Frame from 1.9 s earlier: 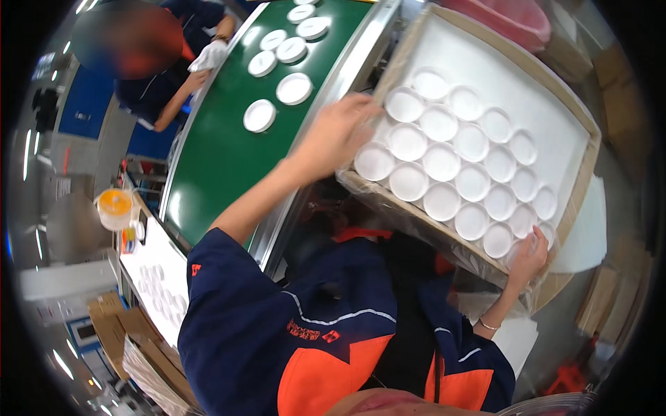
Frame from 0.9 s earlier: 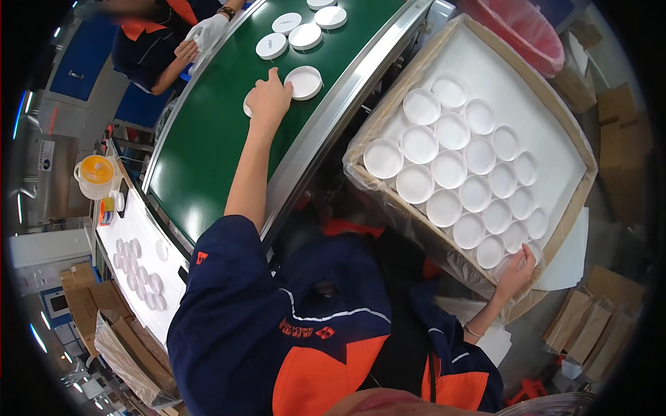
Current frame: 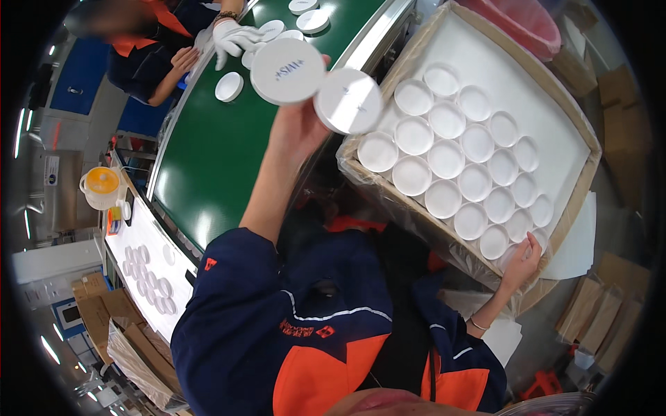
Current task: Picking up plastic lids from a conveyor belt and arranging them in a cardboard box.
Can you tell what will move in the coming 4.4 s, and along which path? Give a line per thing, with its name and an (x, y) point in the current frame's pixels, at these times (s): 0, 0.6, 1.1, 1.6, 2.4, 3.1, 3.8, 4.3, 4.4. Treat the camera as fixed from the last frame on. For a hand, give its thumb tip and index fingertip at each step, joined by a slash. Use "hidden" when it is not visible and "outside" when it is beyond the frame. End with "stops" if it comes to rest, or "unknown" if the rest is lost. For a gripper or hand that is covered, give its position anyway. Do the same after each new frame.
white plastic lid: (287, 71) (394, 72) (537, 101) (545, 171) stops
white plastic lid: (349, 101) (457, 124) (556, 135) (559, 193) stops
white plastic lid: (229, 86) (229, 86) (229, 86) (229, 86) (219, 107) (227, 121) (271, 129) (269, 134) (267, 135)
left hand: (306, 76)/(319, 61) (411, 88)/(431, 75) (545, 121)/(548, 112) (533, 209)/(539, 199) (212, 108)/(205, 101) (216, 121)/(215, 116) (264, 118)/(264, 112) (262, 122)/(262, 117) (261, 122)/(260, 119)

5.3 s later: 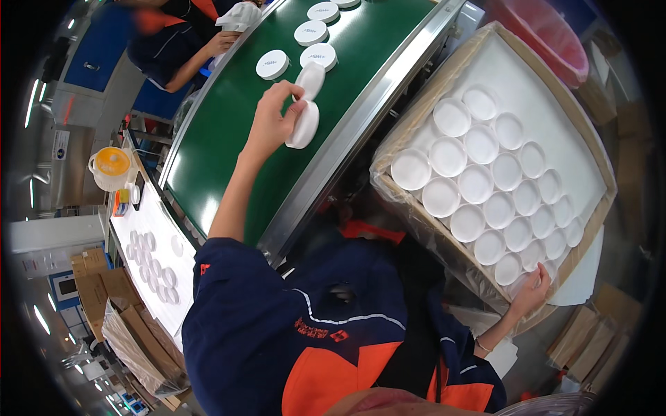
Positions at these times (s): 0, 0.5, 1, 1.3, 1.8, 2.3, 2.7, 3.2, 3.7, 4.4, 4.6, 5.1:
white plastic lid: (303, 124) (339, 101) (390, 92) (495, 97) (526, 84) (486, 69) stops
white plastic lid: (309, 81) (426, 131) (458, 133) (518, 152) (520, 84) (507, 93) (509, 96) stops
left hand: (305, 112)/(304, 101) (329, 88)/(401, 90) (391, 78)/(447, 94) (481, 93)/(519, 116) (519, 82)/(514, 77) (487, 96)/(493, 91) (494, 118)/(493, 117) (489, 108)/(491, 102) (359, 193)/(356, 193) (323, 229)/(319, 214) (322, 224)/(320, 212) (346, 235)/(348, 226)
right hand: (538, 271)/(541, 265) (538, 270)/(540, 264) (537, 272)/(539, 267) (534, 271)/(536, 265) (532, 273)/(535, 268) (534, 269)/(536, 264) (534, 269)/(536, 264) (534, 269)/(535, 264) (537, 270)/(542, 263) outside/(292, 411) outside (573, 364)/outside

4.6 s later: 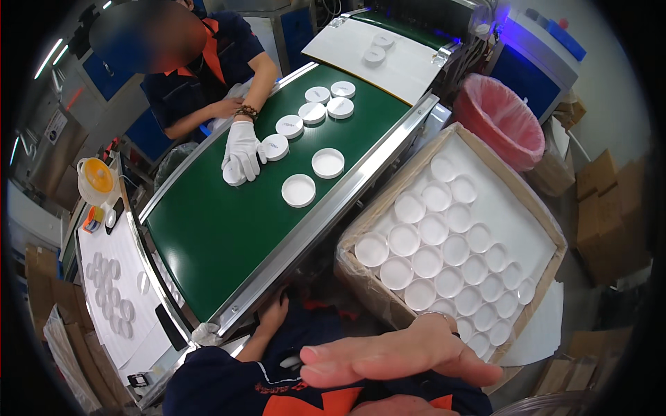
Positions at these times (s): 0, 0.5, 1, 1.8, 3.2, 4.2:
white plastic lid: (299, 190) (299, 190) (294, 199) (292, 203) (373, 190) hidden
white plastic lid: (328, 162) (328, 162) (328, 162) (306, 174) (410, 220) (517, 223)
white plastic lid: (274, 147) (274, 147) (274, 147) (274, 147) (409, 159) (528, 194)
left hand: (286, 296)/(285, 284) (308, 306)/(311, 299) (289, 194)/(293, 177) (295, 189)/(294, 184) (371, 182)/(398, 181) (516, 209)/(516, 202)
right hand: (461, 405)/(311, 367) (526, 351)/(397, 367) (521, 362)/(406, 382) (511, 392)/(415, 376) outside/(381, 411) (318, 299)/(320, 295)

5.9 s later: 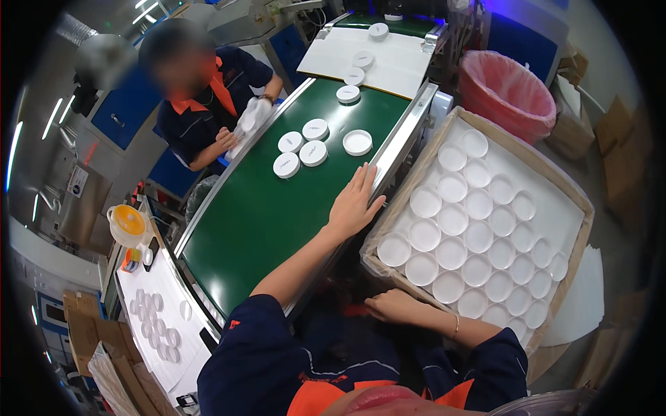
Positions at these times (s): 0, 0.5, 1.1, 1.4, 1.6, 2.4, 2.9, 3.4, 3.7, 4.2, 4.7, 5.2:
white plastic lid: (357, 142) (357, 142) (344, 150) (341, 151) (345, 152) (423, 191) (458, 191) (547, 200) (537, 218) hidden hidden hidden
white plastic lid: hidden (362, 116) (362, 116) (363, 118) (368, 121) (493, 225) (551, 229) (573, 221) (563, 234) hidden hidden hidden
left hand: (382, 197)/(371, 165) (382, 195)/(372, 165) (352, 144)/(359, 124) (350, 144)/(358, 125) (353, 141)/(359, 129) (438, 189)/(469, 199) (472, 190)/(501, 204) (561, 211)/(557, 205) (537, 245)/(543, 234) (363, 227)/(346, 191) (364, 226)/(349, 187) (362, 231)/(361, 196)
right hand: (369, 312)/(375, 307) (369, 311)/(376, 306) (365, 309)/(369, 304) (366, 310)/(367, 306) (368, 307)/(369, 304) (363, 311)/(369, 306) (362, 313)/(364, 310) (352, 306)/(354, 302) (355, 301)/(357, 298) (369, 312)/(374, 306) (368, 305)/(370, 298) (364, 309)/(369, 302)

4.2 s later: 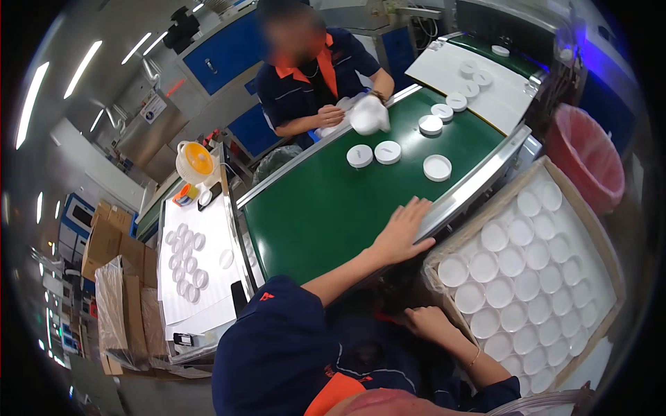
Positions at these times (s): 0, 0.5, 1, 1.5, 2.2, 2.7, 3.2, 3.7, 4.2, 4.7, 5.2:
white plastic lid: (437, 167) (437, 167) (437, 167) (437, 167) (437, 167) (437, 167) (437, 167) (437, 167) (437, 167) (437, 167) (410, 197)
white plastic lid: hidden (369, 181) (369, 181) (369, 181) (369, 181) (369, 181) (370, 203) (364, 205) (366, 209) (389, 207) (384, 210)
white plastic lid: hidden hidden hidden hidden hidden (387, 170) (387, 170) (389, 184) (385, 184) stops
left hand: (435, 240)/(431, 201) (436, 238)/(435, 198) (431, 243)/(442, 210) (413, 219)/(395, 166) (381, 287)/(366, 285) (422, 219)/(422, 195) (368, 201)/(380, 180) (371, 199)/(375, 192) (371, 200)/(375, 194) (391, 199)/(408, 176) (389, 203)/(413, 185)

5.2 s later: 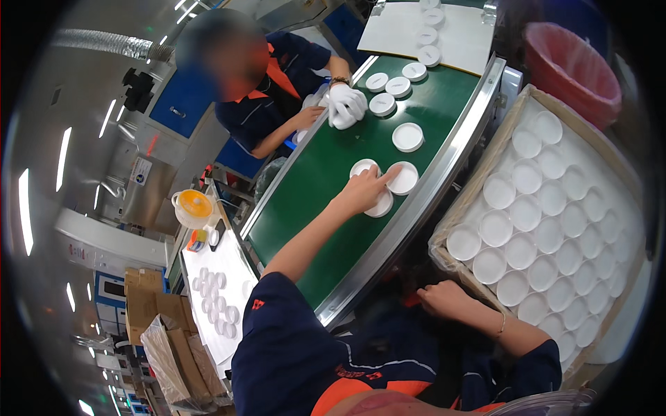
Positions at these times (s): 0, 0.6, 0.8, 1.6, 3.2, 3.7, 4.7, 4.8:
white plastic lid: (402, 178) (393, 181) (383, 161) (523, 221) (617, 190) (613, 186) stops
white plastic lid: (377, 202) (373, 206) (372, 196) (456, 186) (569, 146) (573, 143) stops
white plastic lid: (364, 173) (361, 179) (358, 173) (510, 154) (598, 163) stops
left hand: (383, 190)/(401, 164) (379, 193)/(382, 184) (372, 180)/(372, 170) (466, 182)/(491, 178) (609, 179)/(613, 176) (590, 167)/(593, 153) (571, 169)/(576, 161) (572, 167)/(576, 161)
right hand: (423, 303)/(427, 297) (428, 301)/(430, 296) (427, 302)/(429, 296) (423, 305)/(426, 299) (398, 293)/(400, 293) (395, 287)/(395, 286) (408, 300)/(407, 297) (408, 301)/(408, 299)

